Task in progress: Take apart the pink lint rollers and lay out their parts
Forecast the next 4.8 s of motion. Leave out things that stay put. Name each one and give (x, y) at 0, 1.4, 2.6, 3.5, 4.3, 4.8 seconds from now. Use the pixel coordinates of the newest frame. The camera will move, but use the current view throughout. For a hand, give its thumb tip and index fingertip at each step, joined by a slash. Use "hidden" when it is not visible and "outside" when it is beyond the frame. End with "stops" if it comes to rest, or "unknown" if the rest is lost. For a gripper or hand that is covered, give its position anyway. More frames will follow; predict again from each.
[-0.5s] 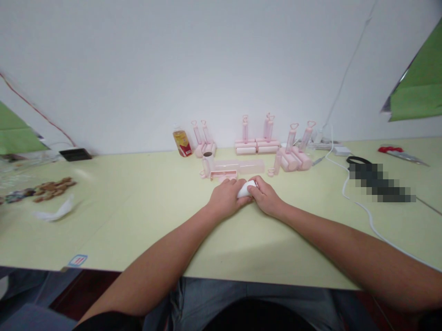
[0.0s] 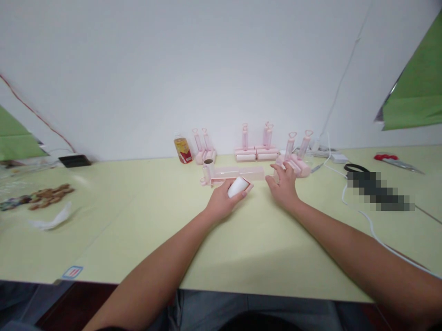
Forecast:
pink lint roller head with white roll: (239, 188) (229, 189) (233, 194) (238, 195) (224, 188) (223, 186)
translucent pink roller handle: (278, 168) (247, 196) (248, 198) (254, 200) (249, 187) (247, 187)
pink heart-shaped handle cap: (272, 180) (272, 180) (272, 180) (272, 180) (268, 184) (265, 186)
left hand: (246, 192)/(240, 183) (233, 183)/(233, 183) (240, 190)/(238, 188) (247, 198)/(241, 185) (233, 187)/(231, 178) (233, 185)/(231, 178)
right hand: (268, 176)/(271, 166) (249, 204)/(242, 191) (247, 204)/(245, 196) (250, 204)/(252, 201) (267, 185)/(265, 183) (264, 183)/(265, 179)

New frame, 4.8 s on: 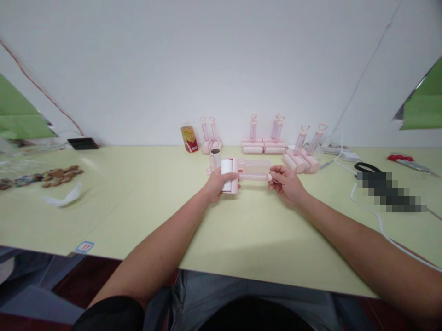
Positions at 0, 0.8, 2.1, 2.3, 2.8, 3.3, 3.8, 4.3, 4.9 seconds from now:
pink lint roller head with white roll: (229, 176) (234, 180) (233, 178) (236, 180) (270, 158) (264, 158) (245, 168) (246, 169) (237, 170)
translucent pink roller handle: (253, 177) (257, 182) (256, 185) (258, 192) (271, 180) (270, 178) (260, 184) (258, 185) (258, 179)
pink heart-shaped handle cap: (271, 177) (274, 185) (270, 192) (271, 195) (271, 202) hidden hidden hidden (278, 188)
clear pink roller cover: (257, 166) (257, 166) (257, 166) (257, 166) (253, 163) (248, 159) (242, 154) (244, 162) (235, 168)
left hand: (239, 175)/(238, 168) (246, 180)/(242, 173) (233, 170)/(244, 170) (234, 171)/(249, 170) (255, 169)/(252, 162) (263, 157)/(264, 148) (241, 158)/(238, 151) (246, 169)/(244, 160) (243, 170)/(235, 165)
right hand: (271, 174)/(272, 171) (270, 178)/(268, 175) (262, 183)/(261, 184) (254, 198)/(255, 200) (261, 182)/(266, 186) (260, 182)/(266, 186) (254, 189)/(261, 193) (254, 191)/(261, 195) (271, 170)/(265, 169)

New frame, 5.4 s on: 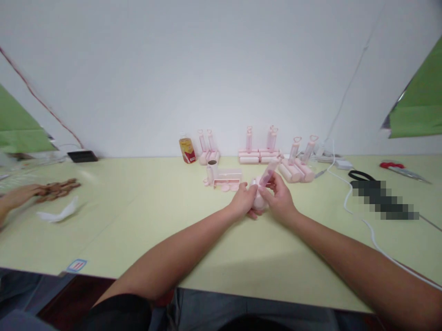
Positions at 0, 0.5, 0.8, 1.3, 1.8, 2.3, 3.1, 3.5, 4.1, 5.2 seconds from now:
pink lint roller head with white roll: (258, 198) (277, 177) (284, 170) (280, 171) stops
translucent pink roller handle: (267, 176) (282, 161) (285, 155) stops
pink heart-shaped handle cap: (278, 161) (286, 146) (288, 141) stops
white adhesive paper roll: (213, 170) (213, 170) (213, 170) (213, 170) (213, 170) (213, 170) (213, 169) (213, 170) (264, 182) (255, 190)
round pink end cap: (234, 188) (234, 188) (234, 188) (234, 188) (234, 188) (234, 188) (234, 188) (234, 188) hidden (237, 178)
left hand: (258, 185)/(251, 185) (278, 183)/(274, 185) (278, 178)/(277, 177) (258, 163)/(256, 160) (214, 179)/(202, 175) (212, 178)/(207, 175) (215, 172)/(210, 159) (219, 165)/(216, 161) (261, 182)/(262, 178) (240, 174)/(242, 168)
right hand: (263, 186)/(266, 175) (280, 173)/(286, 166) (278, 178)/(280, 170) (271, 182)/(271, 181) (265, 187)/(265, 186) (264, 189)/(263, 188) (263, 190)/(261, 189) (263, 190)/(261, 190) (256, 194)/(258, 179) (254, 202)/(254, 192)

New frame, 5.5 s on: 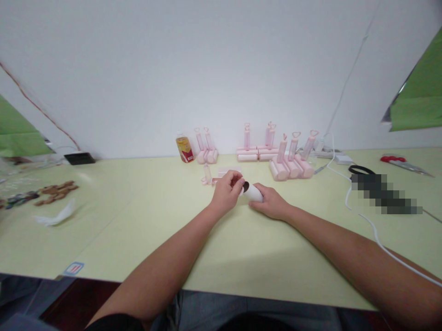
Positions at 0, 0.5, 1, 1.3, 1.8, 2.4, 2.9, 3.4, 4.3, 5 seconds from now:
pink lint roller head with white roll: (278, 170) (278, 170) (278, 170) (278, 170) (278, 170) (278, 170) (278, 170) (278, 170) (268, 165) (266, 167)
translucent pink roller handle: (282, 151) (282, 151) (282, 151) (282, 151) (282, 151) (282, 151) (282, 151) (282, 151) (270, 148) (269, 149)
pink heart-shaped handle cap: (285, 137) (285, 137) (285, 137) (285, 137) (285, 137) (285, 137) (285, 137) (285, 137) (271, 132) (271, 134)
round pink end cap: (238, 182) (230, 174) (243, 186) (243, 186) (250, 181) (245, 173) hidden hidden hidden hidden
pink lint roller with heart handle: (291, 162) (291, 162) (291, 162) (291, 162) (291, 162) (291, 162) (291, 162) (291, 162) (280, 160) (279, 161)
pink lint roller with heart handle: (305, 161) (305, 161) (305, 161) (305, 161) (305, 161) (305, 161) (305, 161) (305, 154) (293, 158) (291, 159)
left hand: (244, 179)/(242, 181) (232, 171)/(231, 183) (247, 183)/(248, 181) (255, 193)/(248, 174) (249, 185)/(236, 164) (251, 181)/(246, 170) (247, 182)/(242, 174) (247, 185)/(243, 178) (249, 186)/(246, 179) (255, 190)/(250, 184)
right hand: (252, 203)/(249, 191) (251, 203)/(248, 192) (249, 204)/(247, 193) (248, 204)/(244, 186) (251, 197)/(254, 170) (255, 187)/(260, 164) (277, 174)/(275, 172) (299, 162)/(311, 153) (294, 168)/(297, 164) (252, 203)/(250, 180)

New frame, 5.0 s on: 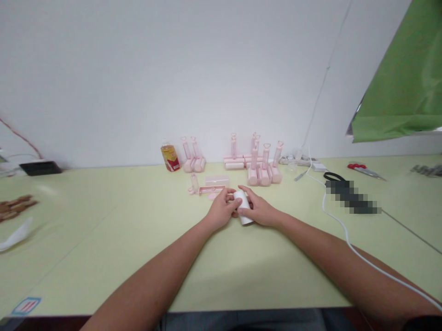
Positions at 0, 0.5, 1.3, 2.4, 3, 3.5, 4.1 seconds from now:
white adhesive paper roll: (243, 207) (248, 203) (253, 194) (249, 195) (247, 195) (248, 199) (248, 199)
round pink end cap: (211, 196) (215, 196) (242, 211) (232, 200) (229, 192) (236, 193) (237, 193)
left hand: (243, 200)/(238, 193) (218, 202)/(213, 201) (246, 219)/(241, 206) (237, 206)/(238, 194) (234, 194)/(231, 191) (236, 194)/(236, 191) (232, 195)/(213, 173)
right hand: (241, 212)/(238, 189) (244, 203)/(243, 191) (253, 188)/(259, 184) (250, 192)/(255, 187) (249, 194)/(255, 192) (248, 204)/(245, 190) (248, 202)/(246, 189)

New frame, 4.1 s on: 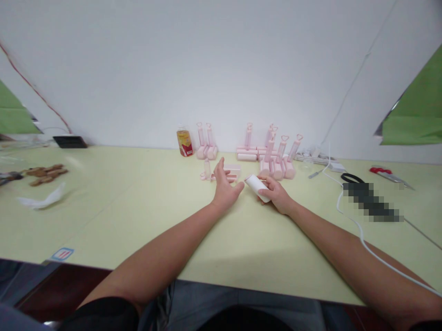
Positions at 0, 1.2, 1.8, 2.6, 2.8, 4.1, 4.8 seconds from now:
white adhesive paper roll: (259, 188) (265, 189) (256, 190) (253, 191) (254, 197) (254, 202) (255, 201)
pink roller holder frame: (221, 177) (237, 190) (245, 190) (248, 186) (248, 188) (248, 208) (249, 209)
left hand: (243, 183)/(226, 159) (240, 190)/(232, 193) (243, 175)/(244, 178) (245, 178)/(247, 178) (249, 182)/(250, 179) (251, 186)/(254, 190) (252, 183)/(249, 189)
right hand: (259, 191)/(257, 179) (261, 184)/(263, 175) (258, 181)/(261, 178) (265, 177)/(256, 173) (263, 176)/(247, 179) (248, 201)/(248, 185) (248, 195)/(246, 183)

